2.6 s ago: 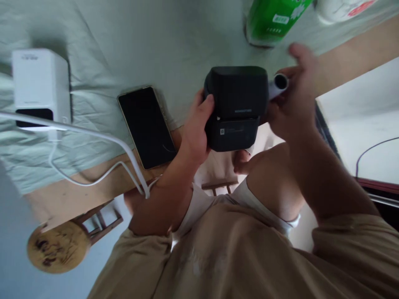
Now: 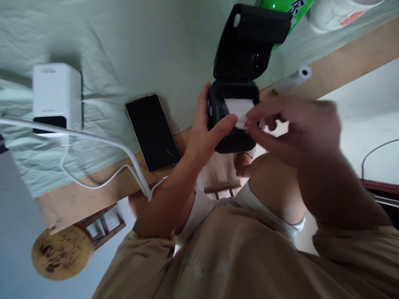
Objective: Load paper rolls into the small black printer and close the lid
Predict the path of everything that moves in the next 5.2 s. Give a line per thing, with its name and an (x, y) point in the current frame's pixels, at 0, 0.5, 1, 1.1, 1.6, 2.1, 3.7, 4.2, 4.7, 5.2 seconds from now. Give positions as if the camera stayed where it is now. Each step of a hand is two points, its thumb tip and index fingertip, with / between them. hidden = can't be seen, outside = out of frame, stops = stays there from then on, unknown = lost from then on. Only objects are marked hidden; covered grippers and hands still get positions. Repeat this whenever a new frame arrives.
white paper roll with wide black core: (239, 112) (244, 131) (242, 132) (241, 132) (241, 122) (245, 112) (269, 87) stops
white paper roll with narrow core: (293, 80) (293, 80) (293, 80) (293, 80) (293, 80) (293, 80) (309, 73) (241, 144) (241, 100) (237, 117)
right hand: (247, 131)/(245, 122) (293, 74)/(280, 42) (237, 122)/(240, 79) (239, 119)/(241, 78) (271, 100)/(285, 73) (238, 118)/(238, 105) (296, 82)/(330, 39) (245, 153)/(230, 134) (246, 107)/(244, 110) (291, 83)/(316, 24)

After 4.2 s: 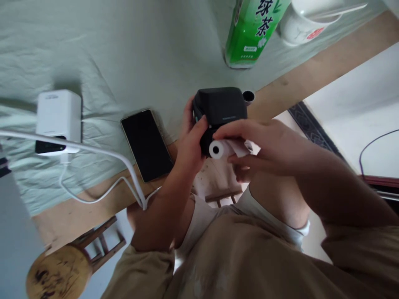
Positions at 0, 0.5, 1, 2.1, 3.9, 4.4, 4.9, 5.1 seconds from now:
white paper roll with wide black core: (248, 98) (248, 98) (248, 98) (248, 98) (248, 98) (274, 101) (235, 100) (223, 111)
white paper roll with narrow core: (228, 149) (225, 110) (224, 125) (226, 139) hidden hidden hidden hidden
left hand: (206, 112)/(199, 95) (206, 111)/(201, 97) (222, 132)/(201, 98) (196, 108)/(206, 107) (197, 100)/(206, 113) (200, 107)/(205, 109) (208, 110)/(209, 110) (207, 109)/(208, 109)
right hand: (231, 158)/(215, 141) (230, 115)/(229, 119) (262, 93)/(272, 47) (234, 135)/(239, 103) (248, 109)/(257, 78) (268, 103)/(270, 81) (225, 119)/(230, 92) (221, 117)/(214, 106)

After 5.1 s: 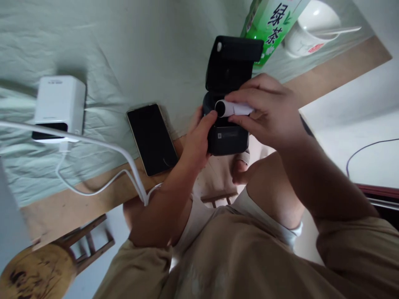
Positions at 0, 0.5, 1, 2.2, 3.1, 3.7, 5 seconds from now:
white paper roll with wide black core: (234, 109) (231, 114) (235, 132) (234, 141) (234, 120) (273, 112) (295, 87)
white paper roll with narrow core: hidden (283, 89) (283, 89) (283, 89) hidden hidden (280, 98)
left hand: (217, 106)/(216, 107) (220, 111)/(214, 103) (227, 132)/(206, 97) (208, 106)/(217, 105) (206, 105)/(217, 108) (219, 111)/(218, 109) (211, 107)/(215, 112)
right hand: (229, 115)/(223, 104) (230, 120)/(233, 119) (276, 81)/(280, 55) (240, 129)/(246, 103) (254, 105)/(253, 104) (271, 117)/(276, 81) (276, 98)/(283, 80)

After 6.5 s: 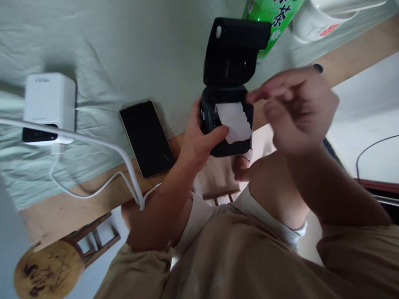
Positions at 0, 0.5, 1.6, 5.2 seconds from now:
small black printer: (228, 119) (231, 118) (244, 114) (245, 118)
white paper roll with narrow core: (233, 120) (238, 138) (247, 138) (249, 140)
left hand: (229, 124)/(213, 98) (235, 129)/(216, 96) (181, 133)/(157, 105) (134, 131)/(150, 132)
right hand: (262, 103)/(256, 88) (249, 103)/(237, 78) (252, 122)/(248, 86) (253, 123)/(247, 88)

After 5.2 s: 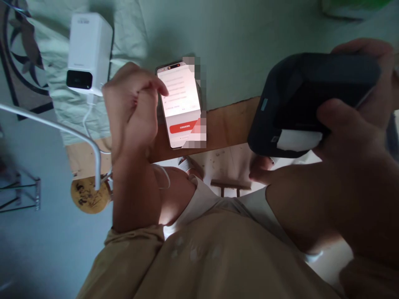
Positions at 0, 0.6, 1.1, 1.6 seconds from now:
left hand: (156, 93)/(173, 99) (156, 100)/(179, 89) (158, 98)/(187, 84) (160, 99)/(181, 88)
right hand: (322, 114)/(340, 49) (315, 115)/(333, 46) (316, 118)/(328, 48) (316, 115)/(328, 48)

